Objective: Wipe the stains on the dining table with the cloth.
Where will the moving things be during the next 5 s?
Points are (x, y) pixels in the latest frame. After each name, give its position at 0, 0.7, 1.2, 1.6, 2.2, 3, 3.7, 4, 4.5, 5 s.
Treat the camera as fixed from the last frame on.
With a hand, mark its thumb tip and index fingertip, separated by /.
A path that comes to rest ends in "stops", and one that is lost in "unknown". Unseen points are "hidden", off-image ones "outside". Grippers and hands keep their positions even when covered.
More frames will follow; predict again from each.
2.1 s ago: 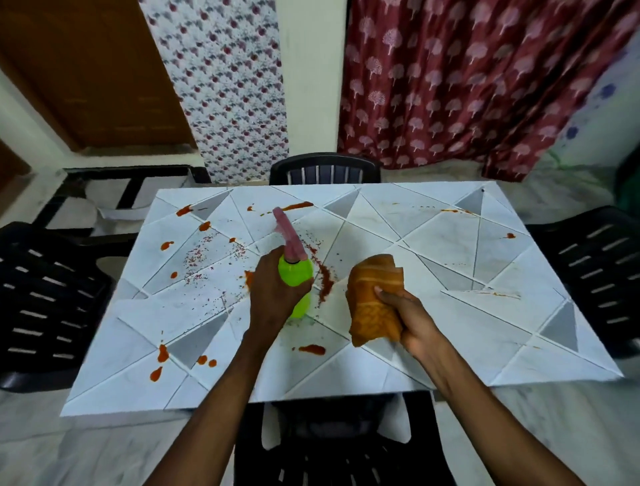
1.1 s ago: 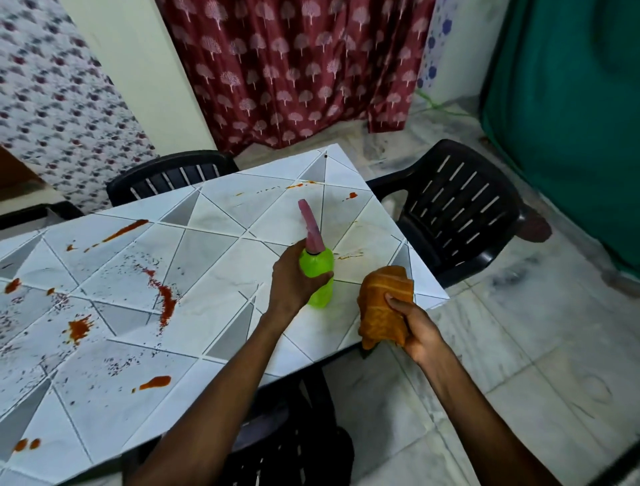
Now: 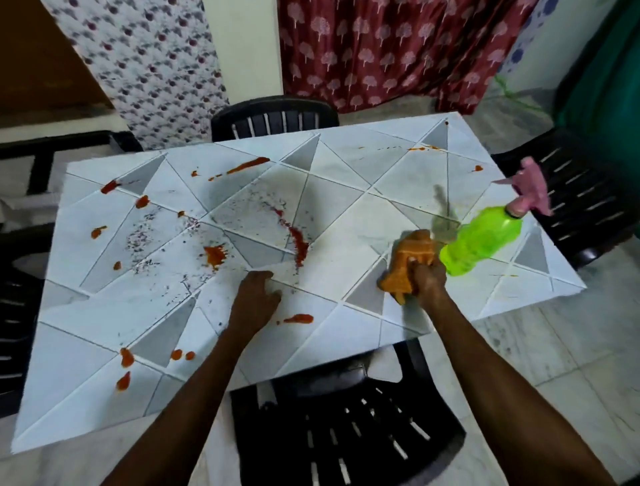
orange cloth: (408, 265) (300, 281) (281, 284) (254, 262) (322, 231) (342, 246) (372, 213) (282, 232) (350, 221) (303, 195)
left hand: (278, 295)/(269, 278) (236, 306)/(233, 284) (218, 265)/(221, 255) (206, 241)/(202, 226) (215, 239)/(210, 221) (231, 239)/(229, 226) (274, 234)/(268, 220) (254, 229)/(250, 214) (266, 230)/(264, 216) (221, 215)/(213, 200)
right hand: (406, 263)/(411, 260) (300, 275)/(303, 266) (281, 281)/(286, 271) (254, 256)/(260, 247) (322, 228)/(328, 221) (344, 244)/(345, 234) (377, 215)/(375, 207) (287, 226)/(290, 214) (354, 221)/(353, 212) (306, 193)/(308, 185)

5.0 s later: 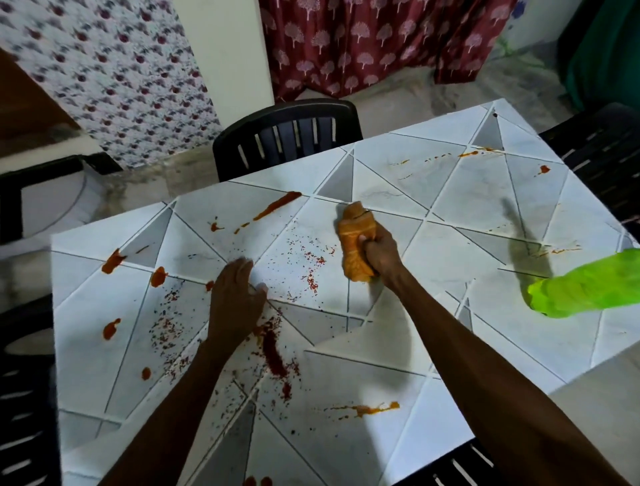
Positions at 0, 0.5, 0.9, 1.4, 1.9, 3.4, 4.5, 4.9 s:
orange cloth: (356, 241) (263, 290) (359, 199) (260, 244) (269, 229) (195, 336) (181, 387) (130, 344)
left hand: (263, 285)/(248, 265) (222, 285)/(215, 271) (215, 270)/(210, 256) (203, 268)/(201, 253) (182, 282)/(183, 269) (111, 415)/(123, 396) (92, 405)/(87, 379) (92, 446)/(83, 417)
right hand: (362, 240)/(358, 226) (270, 285)/(263, 264) (362, 196)/(360, 186) (263, 238)/(257, 221) (278, 225)/(268, 212) (198, 322)/(180, 317) (179, 386)/(172, 369) (131, 334)/(112, 327)

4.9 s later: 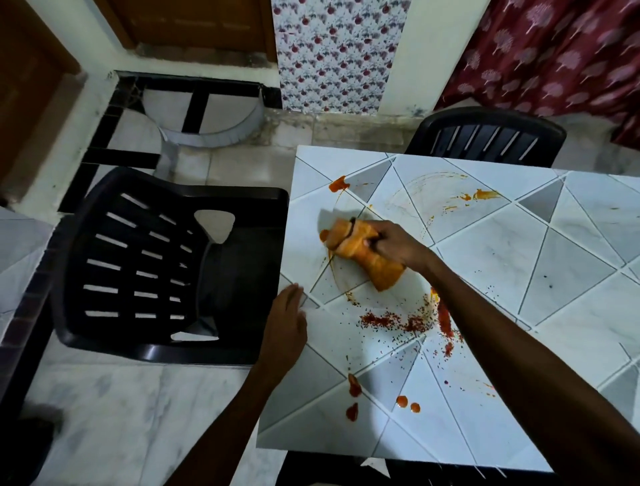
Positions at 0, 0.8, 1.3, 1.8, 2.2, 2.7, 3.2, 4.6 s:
orange cloth: (362, 252) (383, 353) (380, 297) (321, 302) (374, 363) (368, 300) (368, 265) (359, 334)
left hand: (301, 310)/(297, 287) (315, 343)/(310, 314) (299, 350)/(301, 326) (291, 364)/(286, 335) (295, 368)/(291, 337) (289, 366)/(284, 338) (289, 357)/(285, 333) (292, 355)/(282, 326)
right hand: (369, 245)/(353, 234) (384, 358)/(376, 342) (381, 293)/(365, 278) (306, 319)/(312, 293) (375, 367)/(355, 343) (364, 295)/(349, 281) (369, 253)/(376, 232) (366, 333)/(348, 325)

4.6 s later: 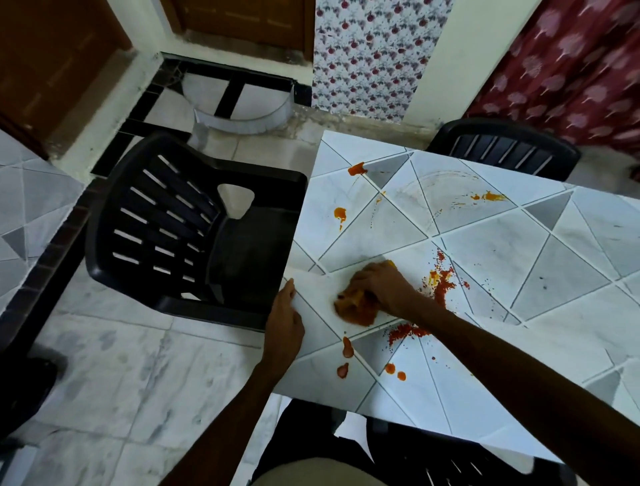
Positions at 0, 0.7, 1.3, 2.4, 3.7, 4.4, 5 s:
orange cloth: (358, 302) (293, 293) (409, 332) (366, 305) (305, 250) (405, 245) (389, 257)
left hand: (294, 311)/(289, 284) (273, 328)/(269, 296) (314, 309)/(311, 282) (270, 315)/(268, 287) (285, 300)/(282, 277) (354, 269)/(330, 239) (358, 281)/(334, 241)
right hand: (364, 302)/(349, 292) (291, 286)/(287, 284) (411, 330)/(402, 326) (370, 299)/(353, 296) (305, 248)/(300, 240) (416, 243)/(405, 233) (396, 268)/(386, 246)

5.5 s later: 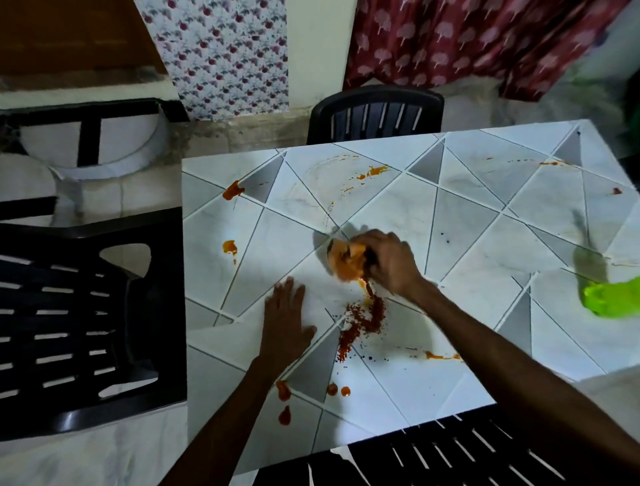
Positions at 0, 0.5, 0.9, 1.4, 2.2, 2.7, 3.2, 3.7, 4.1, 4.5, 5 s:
orange cloth: (350, 261) (348, 247) (348, 319) (422, 232) (377, 269) (340, 264) (363, 246) (328, 285) (393, 307) (492, 308) (377, 309)
left hand: (316, 327)/(299, 287) (316, 327)/(301, 284) (314, 329)/(299, 284) (311, 331)/(300, 286) (313, 331)/(301, 287) (311, 331)/(298, 286) (313, 327)/(301, 284) (313, 327)/(299, 282) (310, 333)/(304, 291) (323, 313)/(332, 286) (318, 322)/(325, 295)
right hand: (367, 264)/(352, 245) (358, 258)/(348, 228) (362, 329)/(343, 299) (439, 247)/(432, 224) (394, 273)/(380, 255) (348, 273)/(339, 246) (379, 247)/(362, 232) (342, 291)/(325, 264) (417, 325)/(396, 295) (504, 320)/(501, 307) (379, 332)/(391, 299)

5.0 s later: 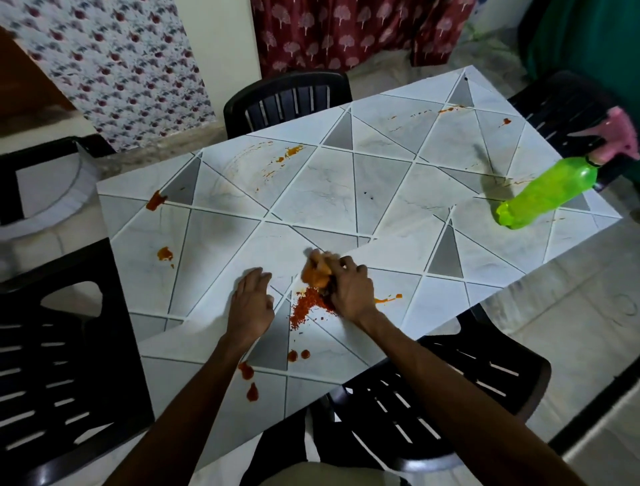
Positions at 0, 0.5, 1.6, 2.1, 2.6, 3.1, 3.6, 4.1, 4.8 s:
orange cloth: (319, 272) (319, 293) (275, 325) (333, 319) (326, 233) (399, 193) (290, 210) (241, 323) (255, 326)
left hand: (267, 298)/(268, 272) (244, 324)/(242, 300) (217, 348)/(205, 329) (220, 328)/(214, 309) (226, 296)/(221, 279) (261, 249)/(255, 233) (233, 272)/(227, 255) (208, 340)/(199, 321) (221, 393)/(202, 380)
right hand: (325, 291)/(330, 260) (336, 301)/(322, 277) (289, 327)/(278, 305) (344, 338)/(342, 308) (333, 237)/(336, 220) (403, 194)/(414, 189) (298, 217)/(298, 198) (262, 332)/(236, 313) (272, 318)/(266, 312)

